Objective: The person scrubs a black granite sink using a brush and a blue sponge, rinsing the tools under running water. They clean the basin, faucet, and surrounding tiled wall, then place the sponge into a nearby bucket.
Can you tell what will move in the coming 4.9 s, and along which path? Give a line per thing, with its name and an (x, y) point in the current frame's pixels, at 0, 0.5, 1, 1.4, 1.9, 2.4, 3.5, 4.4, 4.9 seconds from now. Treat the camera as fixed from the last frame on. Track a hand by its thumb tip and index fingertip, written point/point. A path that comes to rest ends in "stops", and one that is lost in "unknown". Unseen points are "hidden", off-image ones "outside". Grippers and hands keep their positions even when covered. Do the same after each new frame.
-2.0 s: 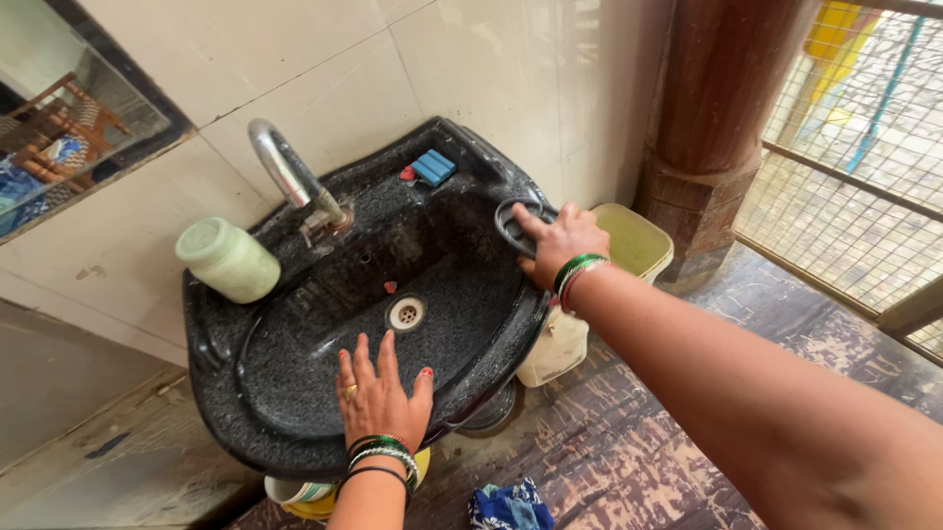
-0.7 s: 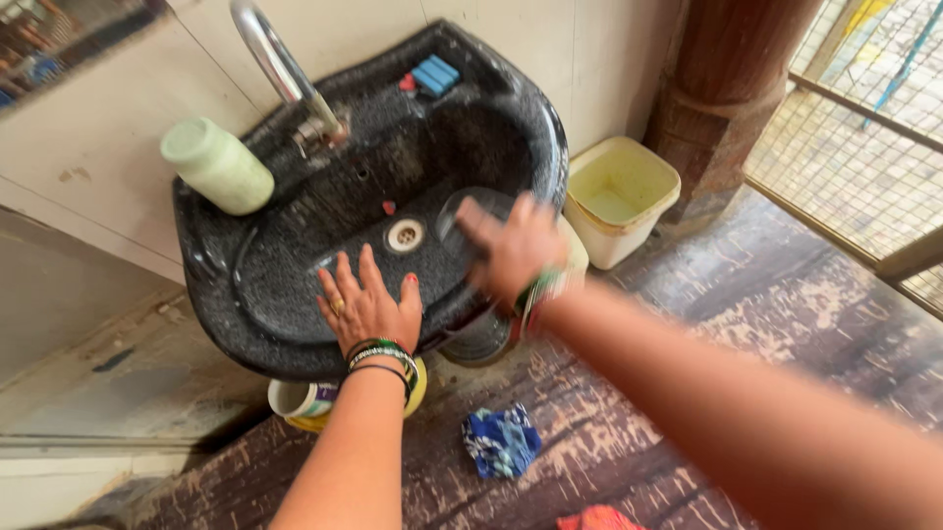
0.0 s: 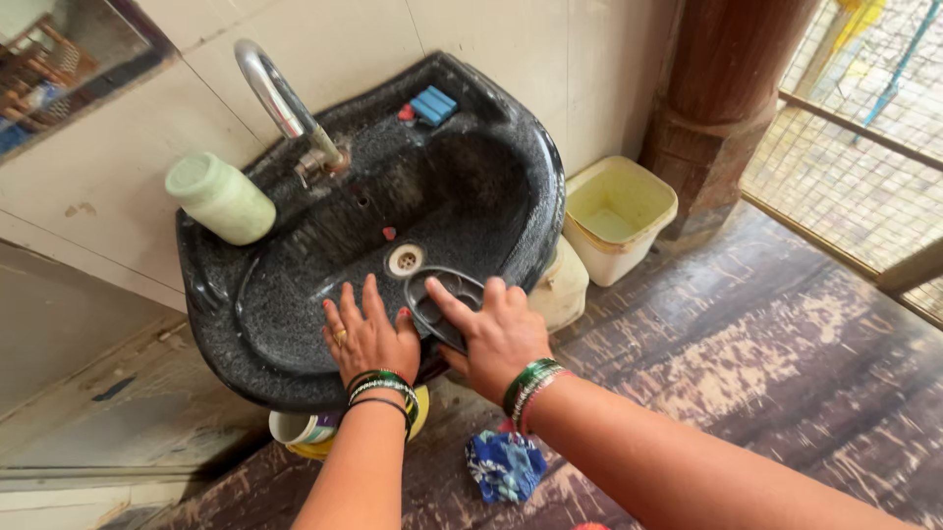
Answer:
dark scrub brush with orange bristles: (445, 305) (484, 251) (507, 205) (533, 187) (550, 183) (529, 188) (522, 179) (442, 306) (508, 223)
right hand: (450, 345)/(431, 269) (484, 313)/(478, 235) (508, 256)/(510, 184) (524, 228)/(540, 170) (528, 209)/(561, 153) (512, 234)/(535, 160) (515, 225)/(522, 161) (446, 351)/(434, 274) (499, 275)/(514, 205)

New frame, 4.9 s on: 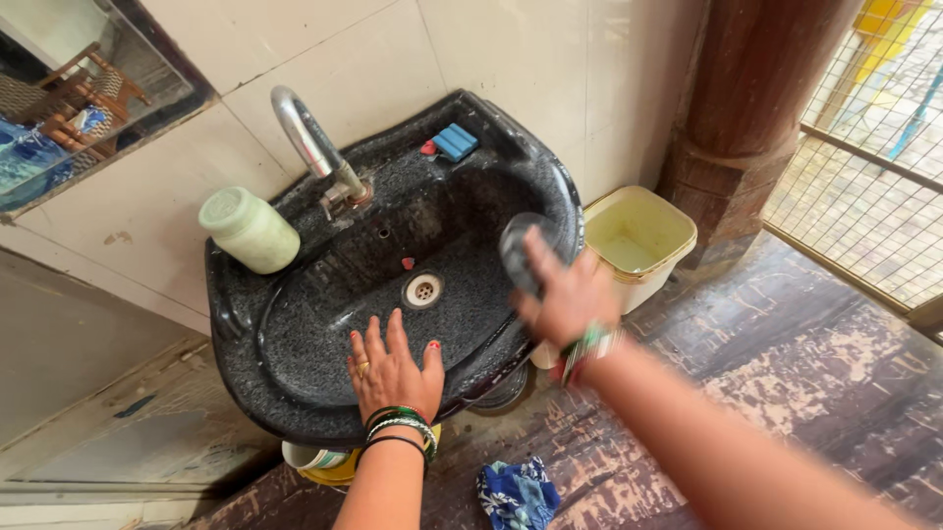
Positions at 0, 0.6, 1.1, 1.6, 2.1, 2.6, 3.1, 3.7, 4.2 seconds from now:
dark scrub brush with orange bristles: (528, 253) (500, 293) (498, 275) (495, 256) (401, 135) (362, 179) (344, 146) (361, 171) (362, 160)
left hand: (433, 348)/(391, 312) (433, 348)/(389, 311) (442, 341)/(385, 310) (391, 272)/(336, 244) (293, 156)/(299, 164) (322, 140)/(319, 137) (311, 119)/(300, 119) (302, 117)/(291, 122) (305, 105)/(303, 116)
right hand: (517, 305)/(534, 236) (498, 344)/(495, 274) (496, 322)/(486, 269) (492, 294)/(488, 244) (396, 136)/(408, 123) (360, 167)/(370, 164) (347, 138)/(347, 139) (350, 155)/(351, 155) (344, 134)/(354, 148)

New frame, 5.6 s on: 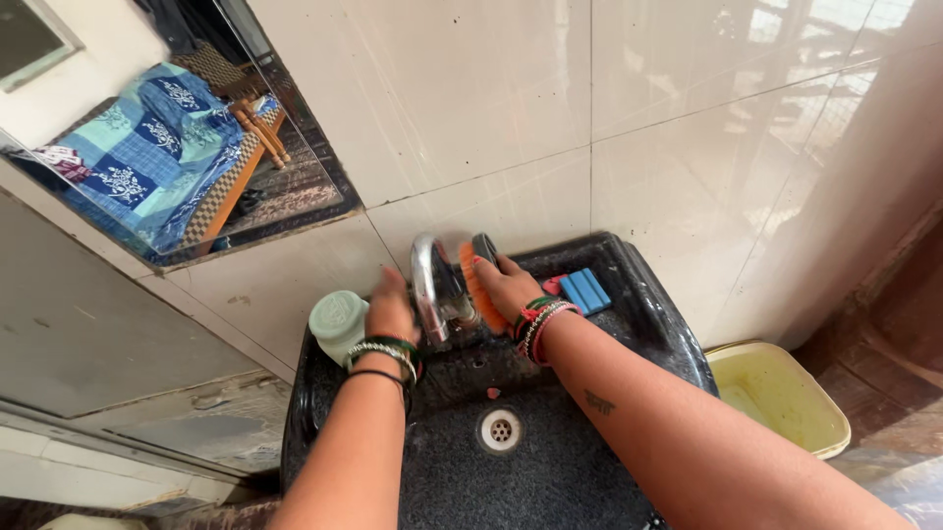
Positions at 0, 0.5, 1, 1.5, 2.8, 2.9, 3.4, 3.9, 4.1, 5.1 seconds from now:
dark scrub brush with orange bristles: (482, 277) (468, 281) (471, 281) (482, 305) (452, 364) (446, 355) (452, 355) (493, 300) (522, 280) (546, 408)
left hand: (391, 266)/(411, 285) (438, 337)/(421, 351) (429, 321)/(419, 341) (407, 308)/(421, 332) (414, 331)/(423, 351) (414, 325)/(419, 327) (428, 345)/(436, 345) (443, 319)/(435, 315) (442, 328)/(420, 309) (452, 416)/(444, 405)
right hand: (472, 258)/(485, 255) (464, 267)/(483, 259) (463, 267)/(483, 260) (473, 290)/(500, 280) (455, 322)/(442, 347) (457, 318)/(432, 343) (453, 316)/(448, 351) (482, 333)/(505, 279) (507, 318)/(526, 267) (576, 432)/(527, 395)

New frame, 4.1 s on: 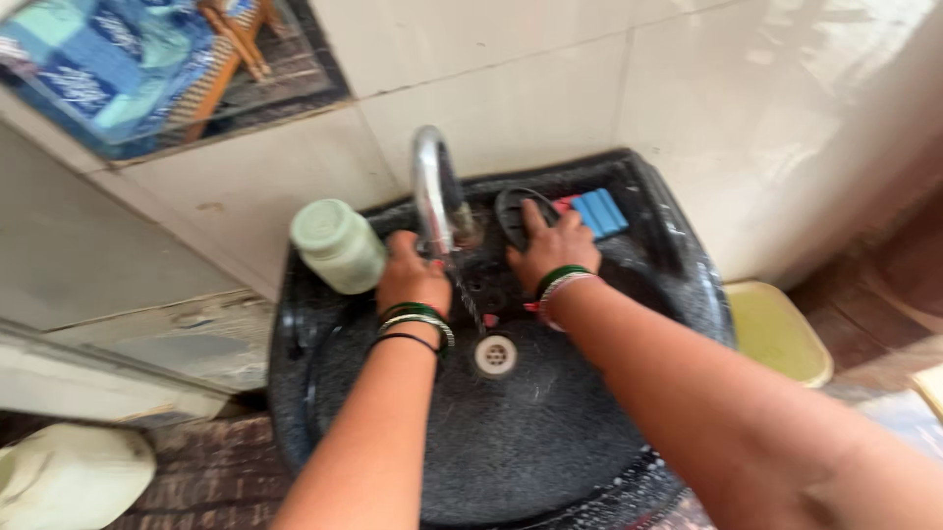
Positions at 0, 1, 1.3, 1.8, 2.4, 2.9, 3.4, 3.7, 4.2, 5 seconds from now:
dark scrub brush with orange bristles: (525, 219) (541, 353) (481, 383) (515, 365) (483, 399) (501, 365) (482, 395) (480, 389) (503, 372) (543, 253)
left hand: (436, 268)/(414, 247) (444, 359)/(436, 349) (456, 386)/(432, 355) (456, 454)/(421, 385) (468, 451)/(427, 376) (468, 447)/(426, 372) (471, 446)/(427, 375) (470, 447)/(426, 375) (473, 442)/(425, 377) (457, 306)/(439, 246)
right hand: (506, 259)/(529, 205) (570, 377)/(522, 341) (506, 417)/(474, 362) (522, 402)/(493, 348) (510, 434)/(477, 377) (510, 405)/(476, 347) (525, 427)/(482, 371) (516, 431)/(478, 373) (528, 422)/(492, 359) (534, 303)/(546, 234)

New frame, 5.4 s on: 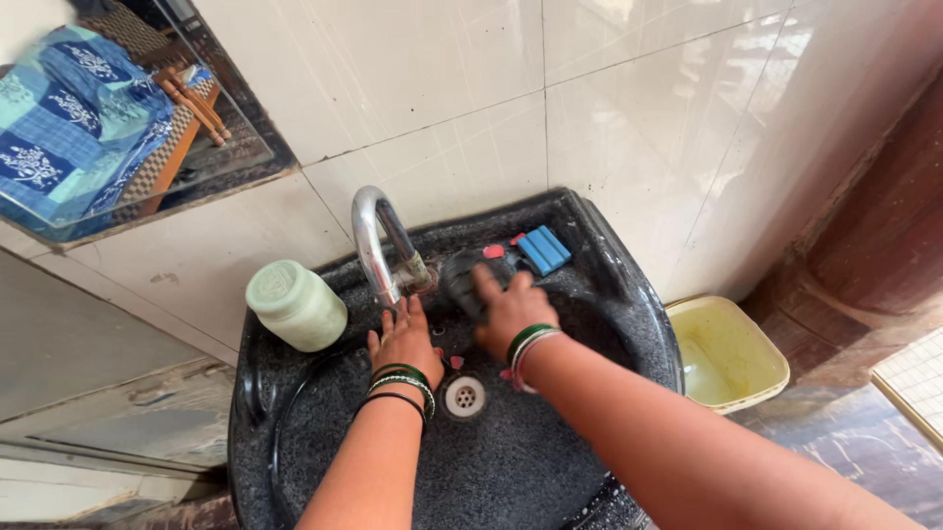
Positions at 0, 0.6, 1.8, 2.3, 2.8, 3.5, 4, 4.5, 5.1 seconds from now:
dark scrub brush with orange bristles: (474, 283) (479, 272) (455, 301) (473, 292) (472, 278) stops
left hand: (428, 354)/(409, 295) (392, 334)/(390, 324) (394, 317)/(399, 319) (375, 292)/(380, 294) (400, 303)/(403, 310) (383, 301)/(389, 306) (400, 318)/(389, 320) (380, 290)/(381, 300) (367, 282)/(366, 293)
right hand: (481, 334)/(480, 266) (472, 334)/(476, 268) (459, 345)/(459, 276) (475, 336)/(484, 271) (472, 322)/(487, 256) (468, 320)/(482, 257) (467, 320)/(479, 252) (473, 321)/(481, 256) (476, 325)/(480, 261)

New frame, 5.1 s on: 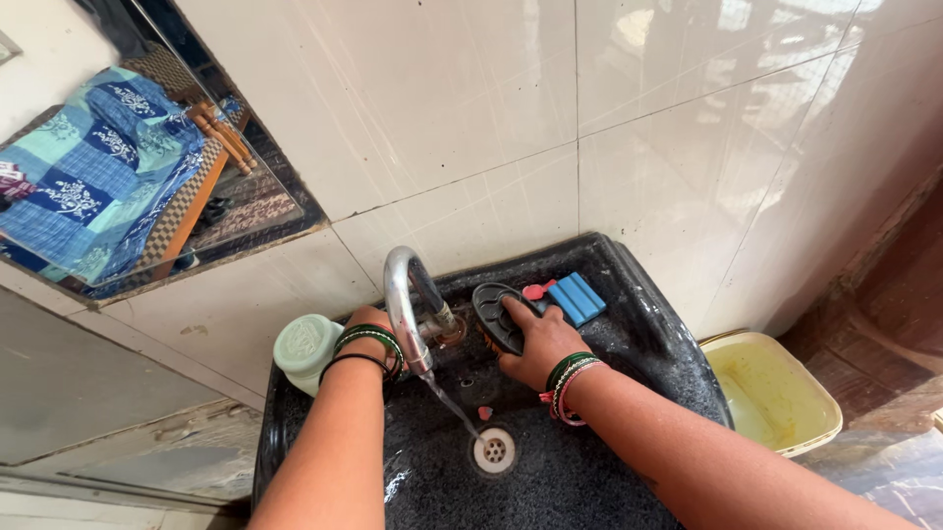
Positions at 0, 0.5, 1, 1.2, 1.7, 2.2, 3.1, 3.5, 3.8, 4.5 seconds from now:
dark scrub brush with orange bristles: (501, 317) (500, 313) (494, 318) (495, 318) (492, 318) (490, 314) (501, 334) (494, 350) (460, 409) outside
left hand: (394, 317)/(393, 327) (401, 320)/(414, 332) (407, 334)/(419, 352) (417, 338)/(427, 351) (410, 342)/(419, 351) (401, 311)/(410, 317) (426, 353)/(426, 353) (426, 376)/(412, 374) (397, 414)/(373, 403) (324, 501)/(283, 489)
right hand: (506, 364)/(509, 297) (505, 357)/(506, 292) (505, 362)/(499, 294) (503, 361)/(496, 291) (501, 364)/(494, 294) (488, 353)/(492, 292) (502, 376)/(512, 312) (495, 393)/(508, 328) (464, 449)/(472, 381) outside

